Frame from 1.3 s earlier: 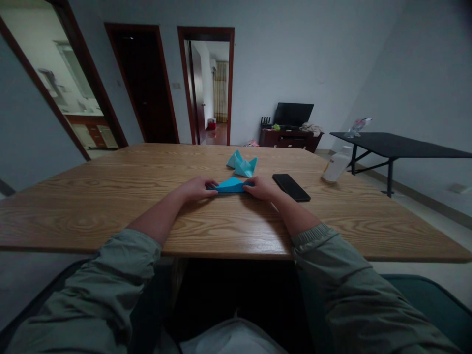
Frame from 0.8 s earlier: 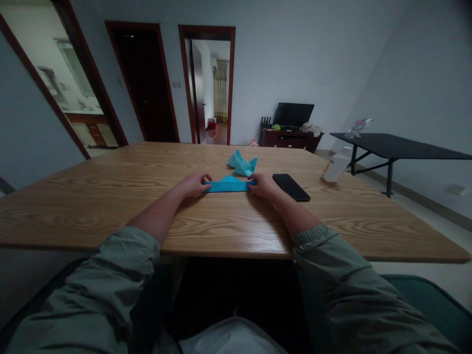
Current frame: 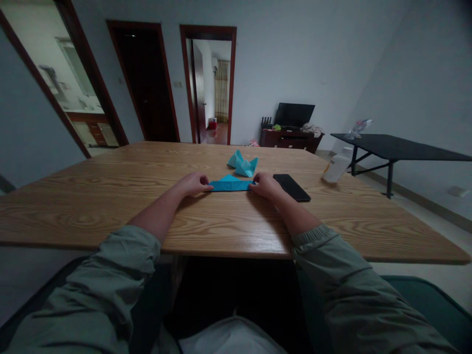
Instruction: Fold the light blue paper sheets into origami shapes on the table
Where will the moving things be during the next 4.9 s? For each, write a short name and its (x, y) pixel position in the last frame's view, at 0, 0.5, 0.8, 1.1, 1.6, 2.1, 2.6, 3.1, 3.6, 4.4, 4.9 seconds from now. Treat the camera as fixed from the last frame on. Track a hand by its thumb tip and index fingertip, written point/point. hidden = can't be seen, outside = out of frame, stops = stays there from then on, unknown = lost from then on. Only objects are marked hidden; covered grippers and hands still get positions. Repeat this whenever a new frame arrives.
left hand: (213, 188)/(208, 187) (212, 187)/(210, 188) (211, 185)/(211, 181) (209, 187)/(210, 186) (231, 198)/(232, 187) (225, 193)/(221, 181) (220, 192)/(221, 184) (222, 188)/(222, 183) (229, 179)/(225, 167) (219, 172)/(213, 156) (211, 173)/(215, 166)
right hand: (251, 185)/(254, 182) (250, 186)/(250, 185) (250, 186)/(249, 184) (250, 187)/(249, 185) (231, 192)/(230, 183) (230, 192)/(237, 181) (232, 191)/(239, 183) (233, 189)/(239, 180) (238, 183)/(235, 178) unknown

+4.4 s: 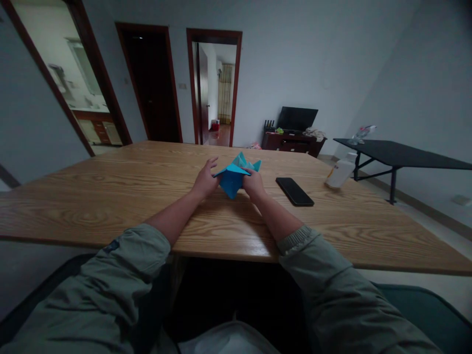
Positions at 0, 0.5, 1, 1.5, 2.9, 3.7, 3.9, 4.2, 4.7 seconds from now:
bright blue folded paper: (232, 180) (230, 180) (234, 180) (234, 172) (233, 188) (233, 197) stops
left hand: (224, 174)/(218, 158) (216, 174)/(219, 168) (216, 177)/(223, 173) (222, 177)/(221, 169) (228, 199)/(230, 192) (226, 190)/(231, 187) (227, 192)/(229, 190) (228, 195)/(229, 189) (228, 196)/(230, 186)

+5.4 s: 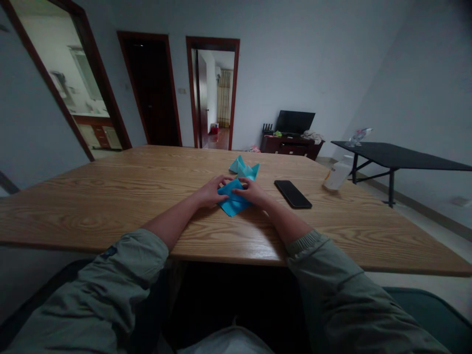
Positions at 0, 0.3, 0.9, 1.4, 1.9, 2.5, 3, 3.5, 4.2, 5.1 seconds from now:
bright blue folded paper: (233, 198) (232, 194) (235, 184) (235, 182) (235, 181) (229, 183) (228, 188) (229, 185) (229, 183) (232, 180)
left hand: (228, 198)/(232, 181) (228, 186)/(225, 172) (228, 183)/(227, 179) (227, 187)/(228, 180) (226, 182)/(223, 179) (217, 178)/(219, 177) (225, 183)/(230, 183) (227, 182)/(233, 182) (226, 183)/(225, 177) (225, 181)/(223, 182)
right hand: (232, 192)/(236, 181) (234, 186)/(233, 184) (240, 178)/(237, 177) (242, 177)/(240, 176) (240, 179)/(240, 175) (237, 185)/(234, 180) (234, 192)/(230, 189) (232, 188)/(232, 181) (236, 185)/(233, 184) (238, 181)/(237, 185)

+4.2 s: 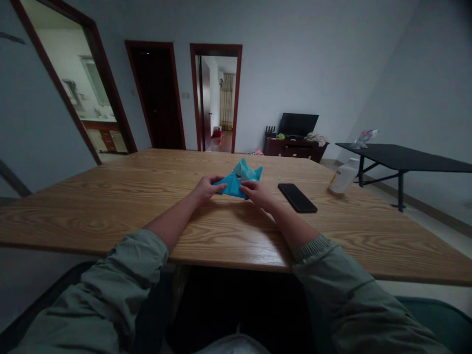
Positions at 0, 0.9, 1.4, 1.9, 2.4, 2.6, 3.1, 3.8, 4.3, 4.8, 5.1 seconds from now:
left hand: (229, 186)/(228, 179) (228, 184)/(226, 185) (226, 182)/(224, 184) (227, 182)/(224, 184) (232, 188)/(227, 189) (232, 189)/(228, 188) (233, 190)/(230, 191) (229, 180)/(226, 182) stops
right hand: (239, 187)/(236, 186) (241, 184)/(240, 187) (240, 190)/(241, 192) (238, 190)/(240, 193) (235, 193)/(234, 191) (234, 193)/(235, 192) (233, 192)/(236, 189) (234, 191)/(236, 173) (231, 194)/(229, 181) unknown

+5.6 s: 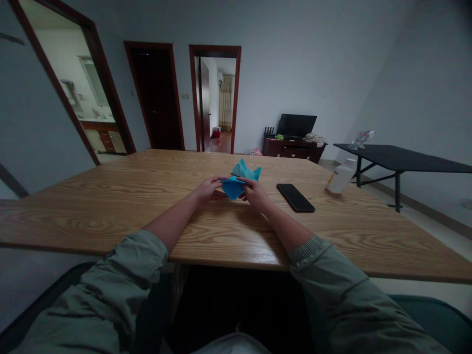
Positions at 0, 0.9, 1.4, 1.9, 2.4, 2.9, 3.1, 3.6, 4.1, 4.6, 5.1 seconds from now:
bright blue folded paper: (233, 188) (230, 185) (230, 189) (230, 190) (232, 185) (231, 183) (233, 181) (232, 182) (232, 187) (229, 193) (229, 197)
left hand: (226, 184)/(228, 179) (227, 192)/(227, 179) (231, 198)/(231, 192) (230, 199)/(232, 194) (231, 196)/(232, 193) (230, 194)/(230, 190) (232, 192)/(231, 189) (231, 193)/(233, 188) (230, 188)/(228, 185) (229, 192)/(230, 187) (219, 195)/(221, 190)
right hand: (243, 186)/(236, 179) (237, 190)/(235, 177) (234, 194)/(231, 193) (233, 196)/(232, 192) (236, 193)/(235, 191) (237, 192)/(236, 190) (233, 194)/(235, 190) (234, 195)/(237, 195) (232, 197)/(232, 187) (232, 193)/(232, 188) (243, 195)/(240, 187)

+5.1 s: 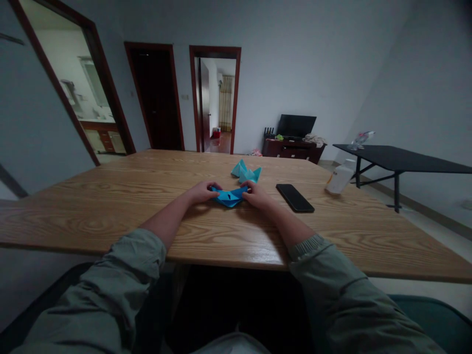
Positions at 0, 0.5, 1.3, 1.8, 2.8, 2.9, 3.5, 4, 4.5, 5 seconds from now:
bright blue folded paper: (229, 198) (231, 198) (231, 198) (232, 197) (241, 197) (242, 197) (232, 195) stops
left hand: (219, 195)/(221, 191) (222, 202)/(225, 197) (220, 197)/(225, 193) (221, 198)/(226, 189) (233, 211)/(237, 194) (233, 211)/(237, 194) (225, 207)/(231, 202) (226, 208)/(227, 208) stops
right hand: (243, 195)/(241, 187) (241, 203)/(236, 191) (235, 192)/(237, 194) (237, 188)/(243, 190) (239, 191)/(243, 180) (240, 193)/(243, 180) (246, 198)/(239, 196) (245, 205)/(232, 197) stops

